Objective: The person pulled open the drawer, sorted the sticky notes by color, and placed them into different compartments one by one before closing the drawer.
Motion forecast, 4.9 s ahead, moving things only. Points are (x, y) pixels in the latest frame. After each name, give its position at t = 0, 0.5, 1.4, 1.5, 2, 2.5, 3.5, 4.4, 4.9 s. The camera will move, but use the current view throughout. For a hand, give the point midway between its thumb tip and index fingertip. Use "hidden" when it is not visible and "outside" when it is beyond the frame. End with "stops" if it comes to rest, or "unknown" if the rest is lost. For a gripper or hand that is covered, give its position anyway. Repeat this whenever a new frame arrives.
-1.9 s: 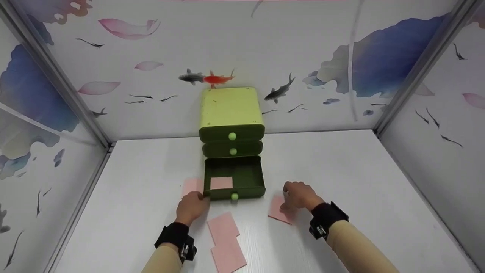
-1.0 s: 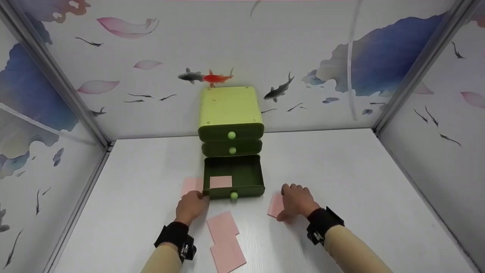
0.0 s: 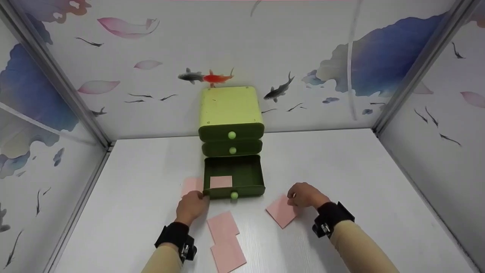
pink sticky note pad: (283, 211) (282, 205) (271, 180) (268, 177) (255, 171) (247, 168) (243, 179) stops
right hand: (292, 201) (291, 195) (282, 173) (279, 172) (267, 168) (263, 168) (258, 180) (266, 173) (263, 186)

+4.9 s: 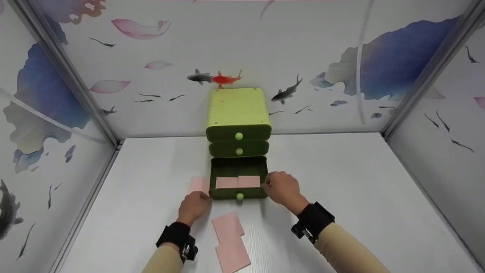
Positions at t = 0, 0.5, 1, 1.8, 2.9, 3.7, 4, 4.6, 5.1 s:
pink sticky note pad: (199, 187) (199, 187) (199, 187) (199, 187) (198, 192) (193, 181) (197, 175) (215, 172) (225, 176)
left hand: (213, 200) (211, 199) (199, 192) (203, 192) (190, 193) (185, 185) (188, 178) (209, 175) (219, 179)
right hand: (269, 187) (253, 204) (248, 204) stops

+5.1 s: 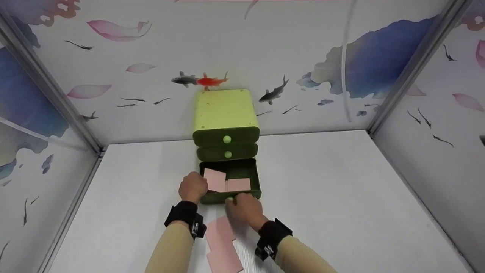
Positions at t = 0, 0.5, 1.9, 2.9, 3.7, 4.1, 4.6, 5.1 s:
left hand: (208, 184) (209, 188) (190, 199) (203, 210) stops
right hand: (236, 205) (236, 205) (236, 206) (223, 224) (220, 227) (223, 225) (213, 234) (217, 229)

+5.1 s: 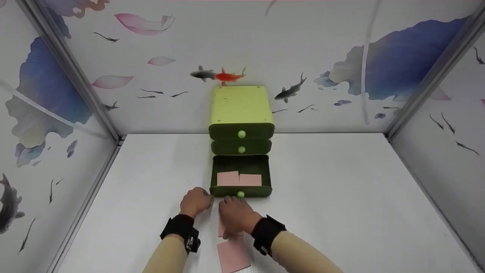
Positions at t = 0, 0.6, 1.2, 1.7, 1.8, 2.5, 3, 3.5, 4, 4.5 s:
pink sticky note pad: (227, 225) (228, 227) (228, 228) (225, 224) (226, 223) (233, 213) (241, 188) (250, 170) (250, 172) (251, 176)
right hand: (227, 222) (225, 220) (231, 225) (228, 217) (228, 214) (230, 203) (240, 178) (258, 161) (263, 167) (262, 173)

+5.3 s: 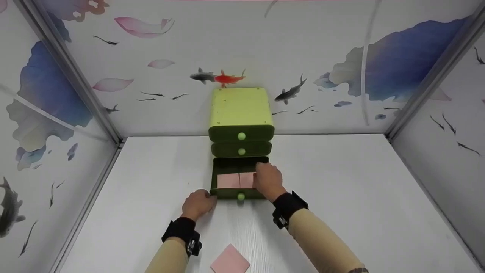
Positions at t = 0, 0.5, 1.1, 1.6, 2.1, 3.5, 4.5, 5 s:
pink sticky note pad: (230, 262) (230, 262) (230, 262) (228, 263) (228, 262) (233, 228) (244, 179) (247, 171)
right hand: (261, 176) (240, 207) (229, 258) (233, 261) (233, 261) (236, 215) (253, 172) (259, 167)

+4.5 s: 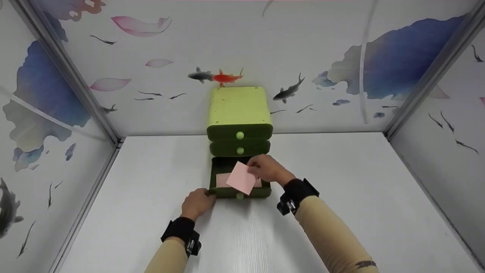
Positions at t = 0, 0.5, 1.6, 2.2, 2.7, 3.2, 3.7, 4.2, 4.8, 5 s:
green drawer with round knob: (240, 179) (240, 179) (240, 179) (240, 179) (240, 179) (240, 179) (240, 177) (240, 172) (239, 169) (240, 167)
left hand: (215, 195) (215, 194) (216, 196) (216, 195) (216, 196) (215, 196) (216, 193) (215, 188) stops
right hand: (252, 171) (258, 166) (262, 174) (264, 168) (246, 200) (245, 202) (244, 198) (244, 193) (242, 186) (242, 184)

